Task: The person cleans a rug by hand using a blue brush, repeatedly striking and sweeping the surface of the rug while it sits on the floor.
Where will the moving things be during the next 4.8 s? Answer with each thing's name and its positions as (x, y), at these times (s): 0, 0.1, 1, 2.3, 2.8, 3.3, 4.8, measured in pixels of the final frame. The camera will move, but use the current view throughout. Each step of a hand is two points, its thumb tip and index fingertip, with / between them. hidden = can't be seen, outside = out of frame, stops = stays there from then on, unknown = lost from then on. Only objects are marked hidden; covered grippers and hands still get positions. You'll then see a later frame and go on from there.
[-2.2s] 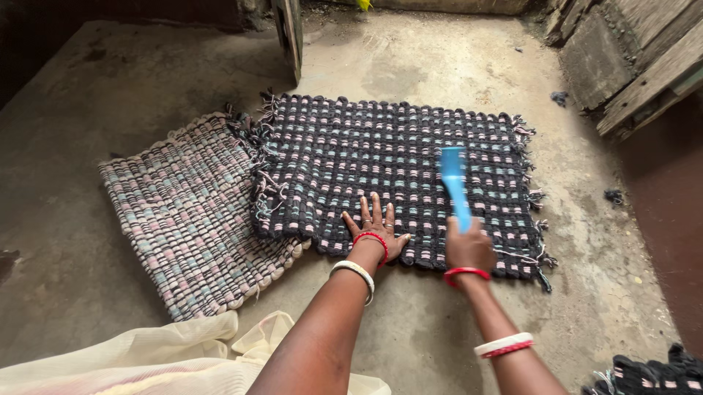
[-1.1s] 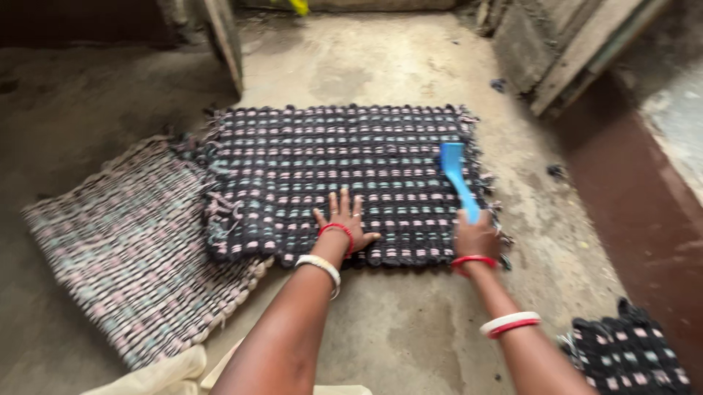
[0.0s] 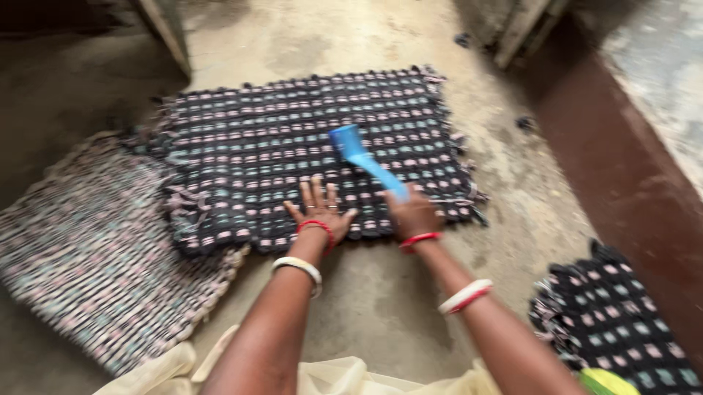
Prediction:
blue scrub brush: (368, 163) (401, 154) (402, 158) (423, 150) (426, 142) (344, 173) (430, 152)
right hand: (387, 192)/(407, 194) (421, 182)/(439, 182) (406, 191)/(423, 196) (423, 176)/(439, 185) (435, 164)/(449, 172) (364, 203)/(377, 201) (433, 180)/(448, 185)

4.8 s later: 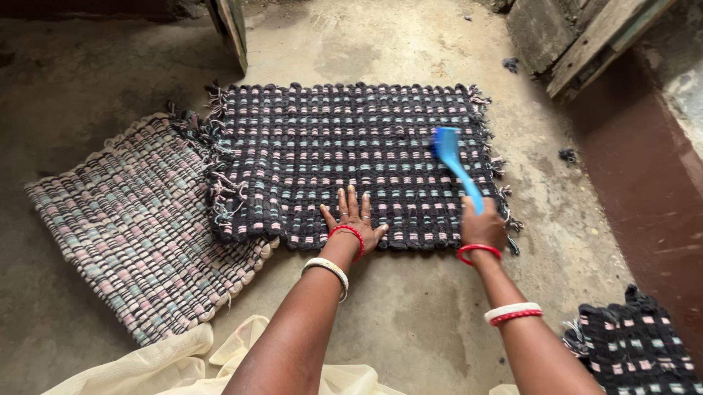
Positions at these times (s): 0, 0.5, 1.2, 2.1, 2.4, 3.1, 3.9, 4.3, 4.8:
blue scrub brush: (459, 170) (382, 182) (432, 174) (427, 168) (400, 170) (402, 168) (423, 157) (387, 162) (432, 169)
right hand: (459, 198)/(473, 204) (403, 212)/(417, 215) (445, 200)/(459, 209) (422, 195)/(441, 203) (414, 199)/(430, 205) (418, 195)/(431, 202) (440, 183)/(455, 190) (396, 193)/(413, 197) (429, 197)/(446, 207)

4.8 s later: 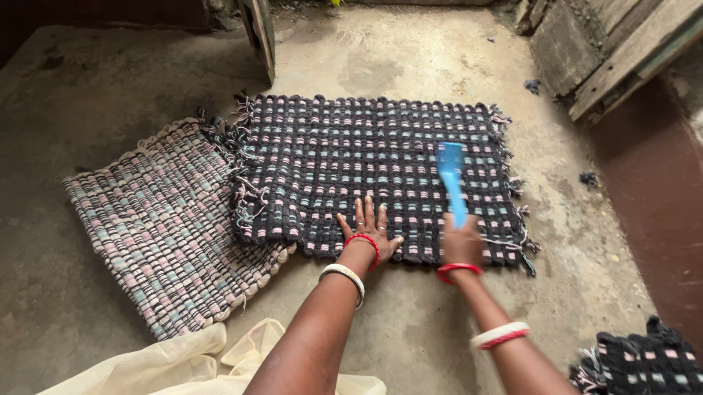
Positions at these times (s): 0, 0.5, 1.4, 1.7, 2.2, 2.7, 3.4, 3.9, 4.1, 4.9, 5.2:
blue scrub brush: (453, 185) (487, 186) (400, 192) (471, 183) (409, 187) (411, 194) (383, 188) (449, 171) (382, 174) (416, 189) (465, 188)
right hand: (449, 213)/(465, 224) (491, 216)/(504, 228) (403, 226)/(420, 229) (480, 208)/(496, 215) (424, 217)/(441, 224) (420, 228)/(439, 233) (390, 220)/(407, 224) (444, 198)/(463, 206) (392, 203)/(408, 208) (430, 217)/(448, 222) (465, 220)/(475, 233)

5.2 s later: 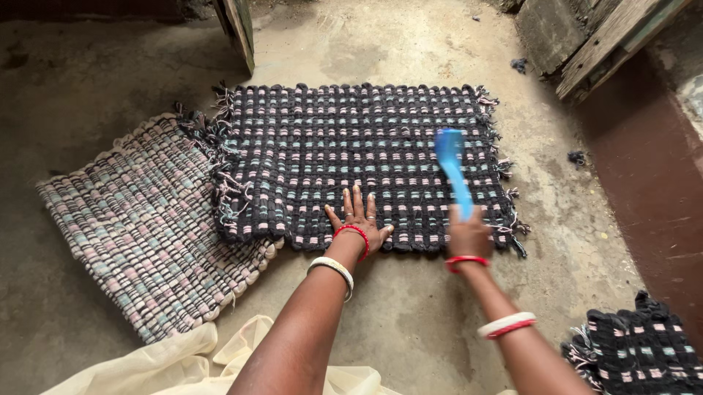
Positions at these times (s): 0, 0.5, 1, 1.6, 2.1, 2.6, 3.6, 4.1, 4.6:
blue scrub brush: (455, 174) (469, 170) (414, 168) (373, 171) (404, 169) (478, 167) (395, 171) (410, 166) (461, 165)
right hand: (455, 207)/(465, 219) (472, 196)/(487, 206) (431, 196)/(450, 199) (393, 202)/(410, 203) (404, 199)/(423, 204) (480, 192)/(496, 204) (407, 204)/(422, 206) (411, 198)/(429, 204) (461, 192)/(476, 202)

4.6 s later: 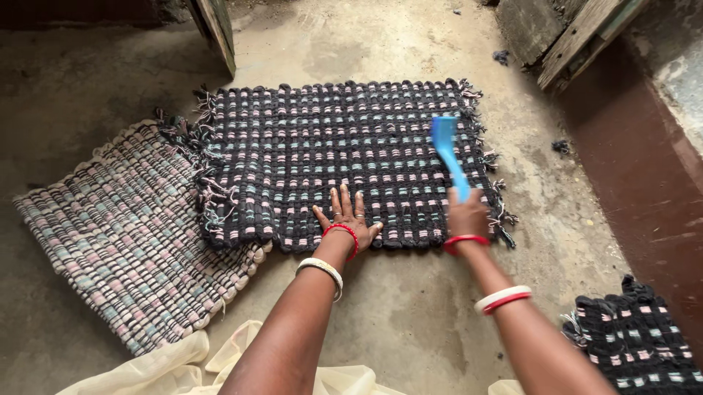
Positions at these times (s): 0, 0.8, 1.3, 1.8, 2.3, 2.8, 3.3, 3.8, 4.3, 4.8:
blue scrub brush: (450, 161) (403, 167) (453, 163) (353, 173) (319, 189) (417, 174) (510, 146) (432, 169) (477, 153) (464, 158)
black checkered woven rug: (344, 163) (344, 163) (344, 163) (344, 163) (349, 174) (377, 168) (427, 157) (435, 154) (421, 153) (438, 158)
right hand: (452, 188)/(467, 198) (401, 196)/(418, 203) (459, 190)/(474, 199) (370, 200)/(392, 200) (333, 223)/(352, 224) (417, 207)/(438, 209) (512, 182)/(524, 198) (443, 203)/(455, 211) (484, 186)/(493, 200) (479, 185)/(487, 200)

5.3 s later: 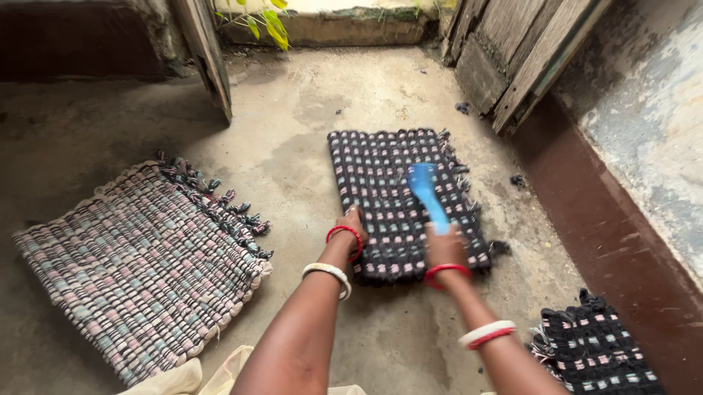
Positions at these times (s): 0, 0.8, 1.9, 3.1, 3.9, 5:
blue scrub brush: (428, 197) (340, 202) (410, 192) (413, 197) (385, 195) (422, 186)
black checkered woven rug: (406, 203) (387, 220) stops
left hand: (362, 236)/(358, 212) (352, 258)/(350, 236) (345, 272)/(347, 228) stops
right hand: (430, 224)/(446, 233) (356, 227)/(375, 230) (414, 218)/(427, 226) (422, 219)/(439, 226) (387, 219)/(402, 225) (428, 209)/(444, 215)

